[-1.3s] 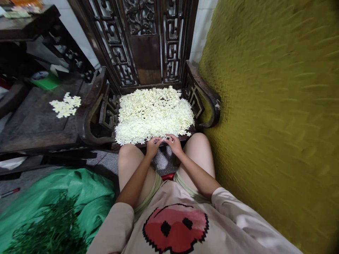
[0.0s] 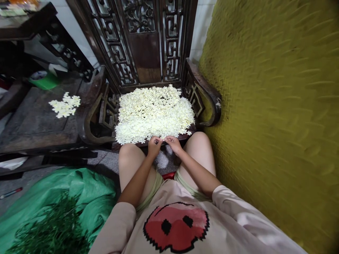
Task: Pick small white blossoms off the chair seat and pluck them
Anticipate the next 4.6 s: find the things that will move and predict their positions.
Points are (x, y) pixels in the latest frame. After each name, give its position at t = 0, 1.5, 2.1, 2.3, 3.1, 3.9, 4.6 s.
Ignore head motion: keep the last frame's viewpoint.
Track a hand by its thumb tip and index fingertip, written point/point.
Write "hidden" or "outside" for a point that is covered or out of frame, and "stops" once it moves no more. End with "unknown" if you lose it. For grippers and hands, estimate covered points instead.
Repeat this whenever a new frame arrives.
left hand: (162, 139)/(161, 142) (163, 139)/(162, 140) (156, 135)/(155, 136) (163, 139)/(162, 139) (146, 131)/(140, 128) (140, 130)/(136, 128) (169, 146)/(170, 145)

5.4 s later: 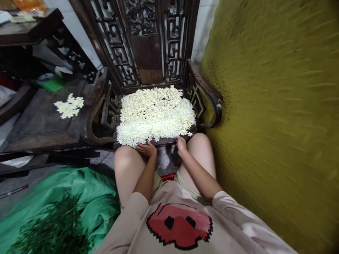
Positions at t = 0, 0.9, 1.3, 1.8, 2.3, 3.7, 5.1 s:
small white blossom: hidden hidden (188, 125) (191, 127) (175, 150) (168, 145) (166, 146)
left hand: (148, 142)/(137, 143) (136, 138)/(125, 139) (132, 135)/(126, 135) (130, 139)/(119, 143) (167, 148)/(169, 144) (167, 147)/(167, 146) (166, 147)/(166, 148)
right hand: (177, 136)/(174, 137) (190, 126)/(191, 127) (187, 124)/(189, 124) (191, 126)/(194, 125) (177, 136)/(169, 146) (169, 144)/(170, 145) (166, 146)/(166, 145)

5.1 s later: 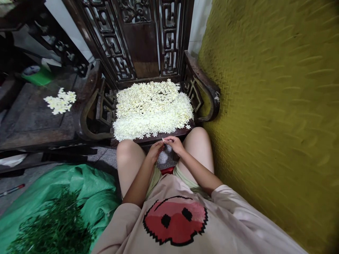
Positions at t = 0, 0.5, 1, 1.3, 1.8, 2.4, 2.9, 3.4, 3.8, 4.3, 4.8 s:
small white blossom: (164, 140) (163, 140) (163, 140) (163, 141) (162, 143) (162, 142) (169, 135) (167, 137) stops
left hand: (164, 142)/(164, 142) (164, 142)/(164, 142) (163, 141)/(163, 142) (163, 140)/(164, 143) (164, 141)/(163, 143) (162, 141)/(162, 143) (144, 137)/(145, 138) (130, 123)/(128, 123) (168, 141)/(168, 139) (166, 140)/(165, 138) (164, 139)/(165, 138)
right hand: (164, 141)/(163, 140) (164, 141)/(164, 140) (165, 140)/(164, 139) (164, 141)/(163, 141) (164, 141)/(164, 142) (165, 141)/(164, 142) (171, 136)/(171, 137) (170, 137)/(169, 138) (168, 138)/(167, 138) stops

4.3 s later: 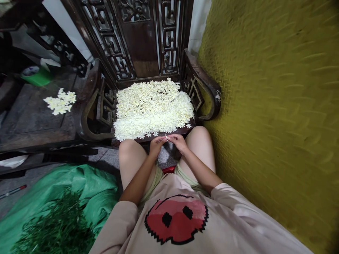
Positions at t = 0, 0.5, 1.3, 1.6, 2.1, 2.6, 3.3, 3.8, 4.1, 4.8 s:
left hand: (167, 139)/(166, 138) (165, 138)/(166, 138) (166, 138)/(165, 140) (167, 139)/(166, 141) (153, 132)/(152, 136) (147, 126)/(146, 125) (167, 138)/(166, 137) stops

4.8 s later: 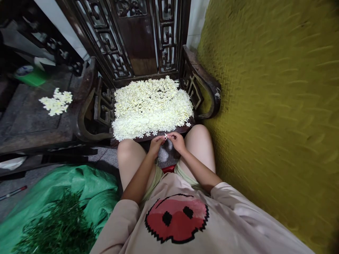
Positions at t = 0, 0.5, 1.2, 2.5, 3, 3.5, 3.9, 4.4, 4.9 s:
left hand: (165, 137)/(166, 137) (164, 136)/(165, 138) (165, 137)/(165, 138) (164, 138)/(164, 139) (157, 133)/(157, 136) (144, 128)/(144, 127) (164, 137)/(164, 136) (167, 138)/(166, 139) (167, 137)/(166, 140)

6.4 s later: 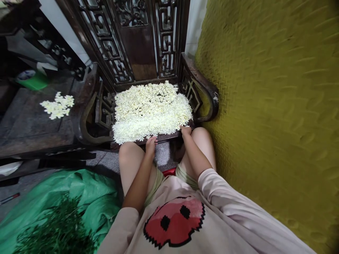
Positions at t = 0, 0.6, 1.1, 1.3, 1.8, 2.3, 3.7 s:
small white blossom: hidden (170, 133) (171, 136) (168, 136) (170, 134) (168, 124) (166, 124)
left hand: (156, 137)/(156, 138) (161, 140)/(162, 140) stops
right hand: (180, 125)/(180, 126) (171, 131)/(170, 132) (169, 130)/(170, 136) (168, 131)/(167, 135) (170, 129)/(169, 135) (167, 117)/(168, 125) (164, 117)/(166, 124)

